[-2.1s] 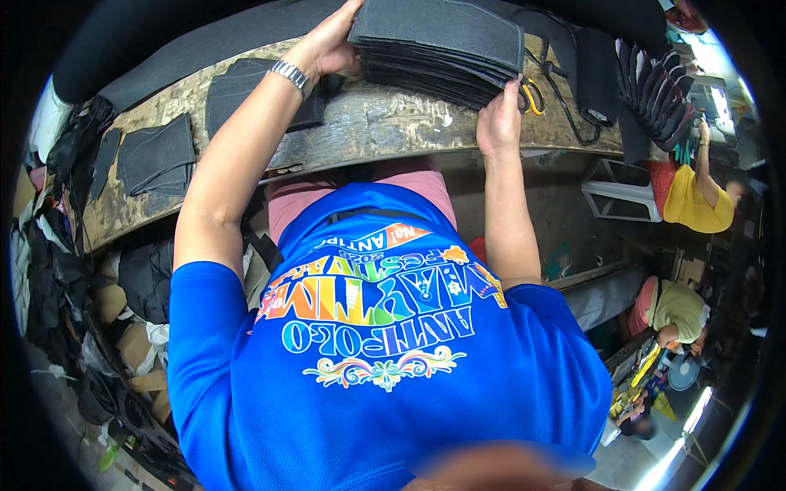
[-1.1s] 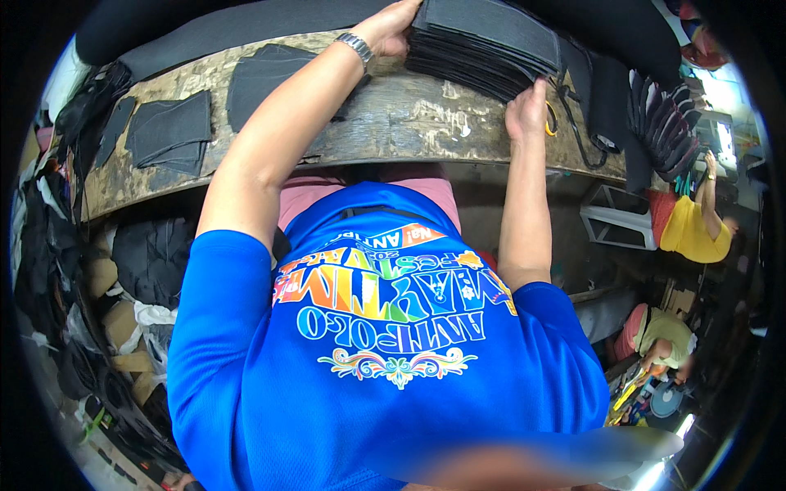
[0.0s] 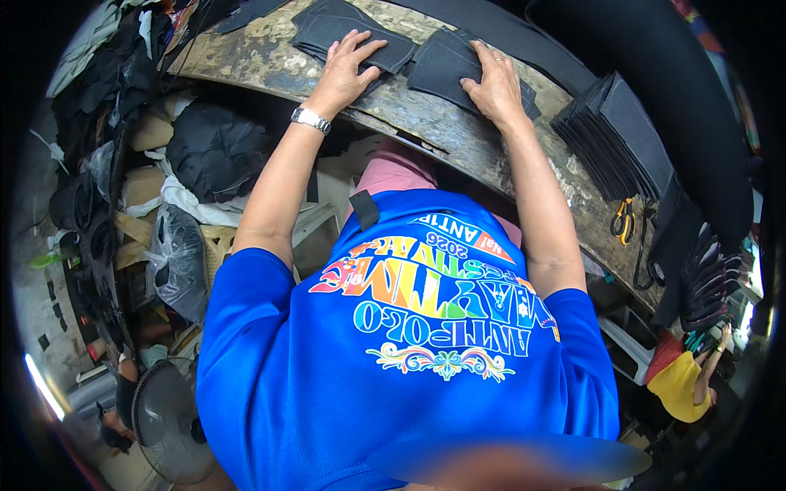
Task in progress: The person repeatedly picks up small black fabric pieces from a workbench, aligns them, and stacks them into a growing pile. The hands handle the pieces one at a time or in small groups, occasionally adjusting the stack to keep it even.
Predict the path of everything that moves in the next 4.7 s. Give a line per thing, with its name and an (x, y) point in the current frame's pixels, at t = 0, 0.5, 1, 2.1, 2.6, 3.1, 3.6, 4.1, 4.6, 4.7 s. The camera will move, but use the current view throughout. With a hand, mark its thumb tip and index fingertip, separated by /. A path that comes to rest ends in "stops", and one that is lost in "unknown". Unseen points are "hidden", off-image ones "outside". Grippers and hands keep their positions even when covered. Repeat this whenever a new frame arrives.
tall stack of black fabric pieces: (613, 135) (613, 135) (613, 135) (613, 135) (613, 135) (613, 135) (613, 135) (618, 157) (627, 147) (627, 147)
black fabric piece: (452, 69) (451, 74) (473, 95) (479, 98) (520, 112) (644, 132) (634, 130) stops
black fabric piece: (356, 34) (385, 37) (459, 25) hidden hidden hidden hidden hidden hidden hidden
left hand: (375, 69)/(382, 40) (385, 44)/(374, 32) (455, 65)/(471, 59) (462, 61)/(482, 60) (500, 53)/(507, 41) (611, 95)/(607, 71) (613, 92)/(602, 60) (615, 86)/(613, 68) (456, 51)/(467, 19) (408, 62)/(421, 21)
right hand: (464, 77)/(473, 44) (470, 76)/(478, 64) (508, 87)/(512, 92) (513, 100)/(520, 89) (559, 118)/(559, 107) (660, 119)/(656, 106) (673, 142)/(683, 134) (657, 182)/(657, 175) (571, 130)/(576, 115) (524, 108)/(524, 95)

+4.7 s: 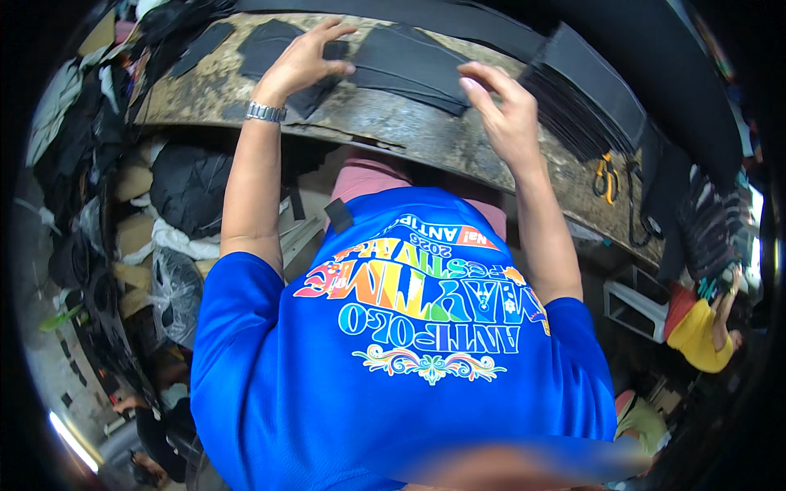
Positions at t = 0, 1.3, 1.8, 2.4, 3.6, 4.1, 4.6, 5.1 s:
black fabric piece: (411, 61) (429, 72) (429, 83) (422, 74) (587, 73) (598, 80) stops
black fabric piece: (270, 52) (411, 10) hidden hidden hidden hidden hidden hidden
left hand: (350, 67)/(354, 24) (403, 50)/(419, 40) (376, 44)/(422, 38) (400, 44)/(421, 41) (558, 85)/(558, 23) (318, 84)/(323, 46) (308, 90)/(307, 64) (319, 95)/(309, 62)
right hand: (469, 86)/(467, 72) (463, 66)/(474, 70) (460, 74)/(470, 76) (462, 90)/(475, 74) (606, 69)/(606, 56) (444, 70)/(442, 56) (426, 65)/(429, 38) (424, 64)/(425, 38)

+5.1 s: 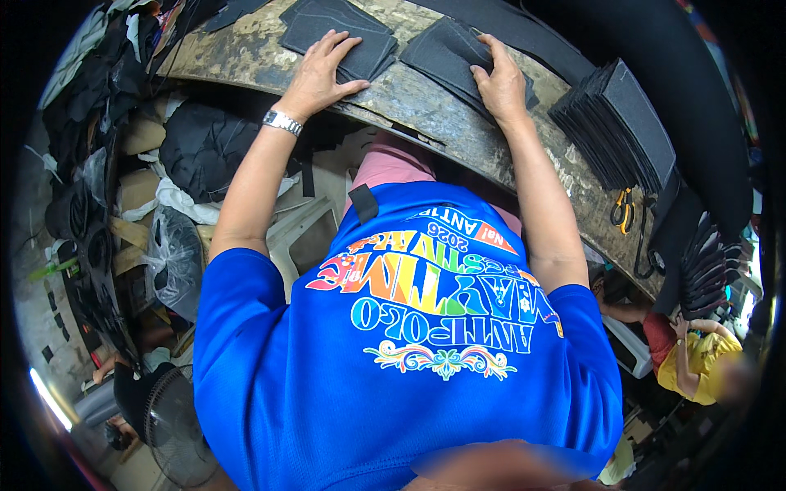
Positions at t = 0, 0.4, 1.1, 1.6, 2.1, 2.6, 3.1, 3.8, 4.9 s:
black fabric piece: (452, 59) (451, 57) (449, 60) (433, 89) (481, 95) (475, 95) (473, 90) (643, 109) (643, 119)
black fabric piece: (338, 34) (340, 34) (342, 30) (392, 5) (477, 28) hidden hidden hidden hidden
left hand: (362, 75)/(357, 40) (345, 73)/(357, 43) (342, 65)/(353, 38) (384, 19)/(387, 13) (438, 58)/(470, 53) (465, 75)/(479, 61) (463, 59)/(477, 55) (582, 98)/(586, 66) (338, 84)/(362, 43)
right hand: (473, 65)/(480, 40) (472, 66)/(481, 47) (470, 64)/(478, 53) (474, 96)/(475, 90) (506, 91)/(508, 107) (504, 89)/(504, 106) (499, 91)/(513, 82) (663, 104)/(657, 92) (470, 73)/(475, 56)

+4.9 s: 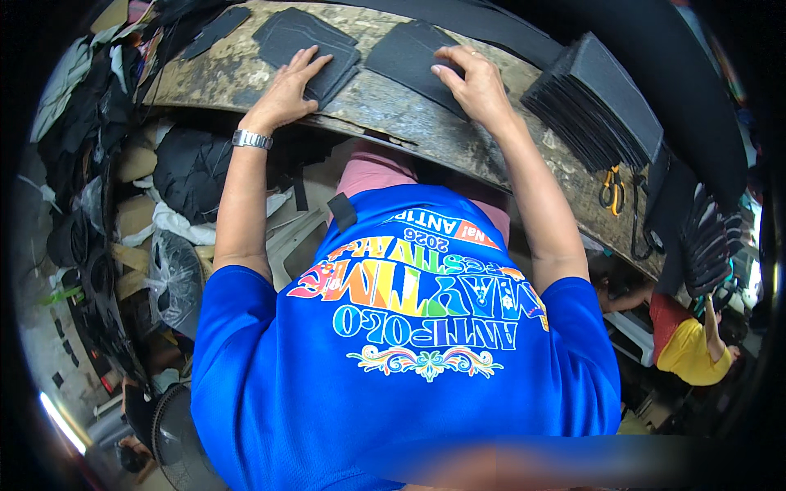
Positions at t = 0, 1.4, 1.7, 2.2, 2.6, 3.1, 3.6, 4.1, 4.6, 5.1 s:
black fabric piece: (411, 61) (442, 97) (435, 98) (433, 100) (462, 85) (626, 87) (617, 91) stops
black fabric piece: hidden hidden hidden hidden hidden (475, 70) (475, 70) (475, 70) (475, 70) (394, 54)
left hand: (311, 97)/(330, 55) (395, 50)/(435, 47) (417, 60)/(440, 54) (425, 67)/(434, 56) (439, 57)/(449, 47) (539, 93)/(547, 59) (565, 105)/(573, 55) (430, 79)/(450, 52) (313, 96)/(327, 66) (339, 95)/(329, 56)
right hand: (435, 70)/(439, 53) (469, 86)/(471, 90) (459, 88)/(464, 91) (457, 89)/(465, 87) (510, 91)/(513, 79) (645, 77)/(639, 65) (630, 80)/(626, 72) (641, 73)/(648, 63) (445, 62)/(449, 39) (445, 65)/(454, 49)

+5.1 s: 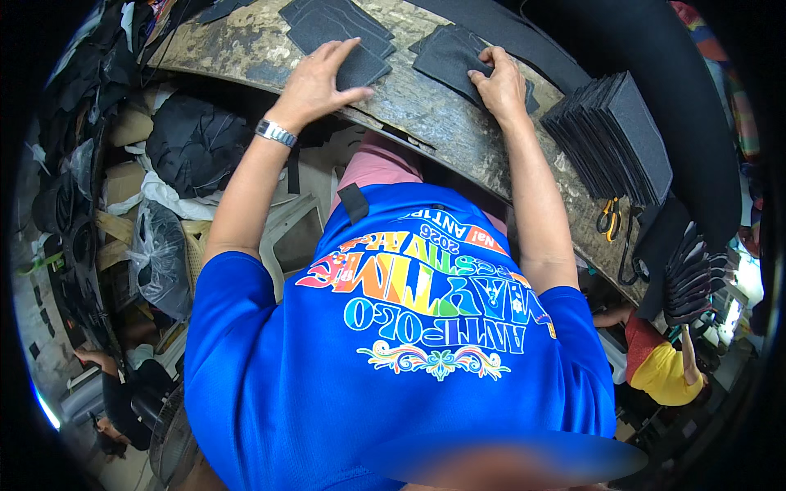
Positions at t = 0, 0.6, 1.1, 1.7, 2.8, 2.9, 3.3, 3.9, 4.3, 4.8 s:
black fabric piece: (452, 61) (473, 68) (517, 111) (513, 116) (490, 115) (489, 115) (534, 115) (644, 128) (649, 134) (649, 134)
black fabric piece: (341, 49) (365, 24) (488, 38) hidden hidden hidden hidden hidden hidden hidden
black fabric piece: hidden hidden hidden hidden hidden hidden hidden (481, 71) (481, 71) (456, 59)
left hand: (361, 84)/(357, 42) (355, 35)/(353, 13) (455, 75)/(477, 65) (420, 41)/(484, 55) (469, 86)/(482, 71) (469, 85)/(481, 69) (480, 81)/(494, 73) (464, 111)/(478, 104) (408, 85)/(419, 68) (355, 66)/(363, 42)
right hand: (471, 72)/(483, 58) (479, 76)/(492, 55) (507, 106)/(519, 102) (506, 103)/(517, 110) (505, 102)/(509, 109) (503, 101)/(509, 107) (554, 116)/(560, 107) (654, 111)/(653, 101) (660, 106)/(668, 95) (479, 62)/(485, 40)

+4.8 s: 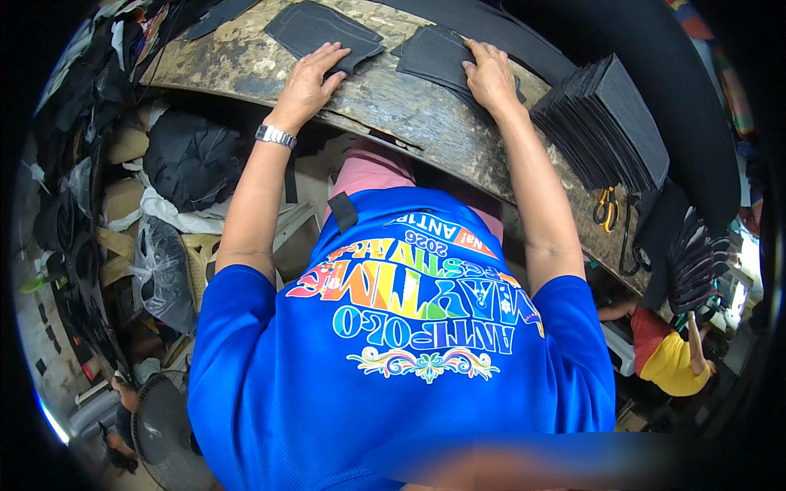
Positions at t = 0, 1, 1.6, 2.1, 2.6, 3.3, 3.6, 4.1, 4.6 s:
black fabric piece: (440, 59) (459, 105) (459, 117) (460, 116) (457, 112) (463, 108) (644, 122) (632, 110) (638, 113)
black fabric piece: (327, 34) (422, 29) hidden hidden hidden hidden hidden hidden hidden
left hand: (340, 73)/(346, 49) (418, 55)/(431, 49) (399, 52)/(459, 60) (442, 78)/(467, 77) (448, 84)/(466, 78) (449, 78)/(463, 72) (423, 76)/(443, 69) (378, 92)/(392, 82) (326, 74)/(338, 43)
right hand: (463, 60)/(467, 38) (495, 94)/(495, 82) (483, 106)/(484, 113) (486, 108)/(486, 105) (484, 109)/(486, 109) (499, 110)/(502, 94) (678, 121)/(672, 99) (639, 99)/(635, 85) (457, 72)/(459, 51)

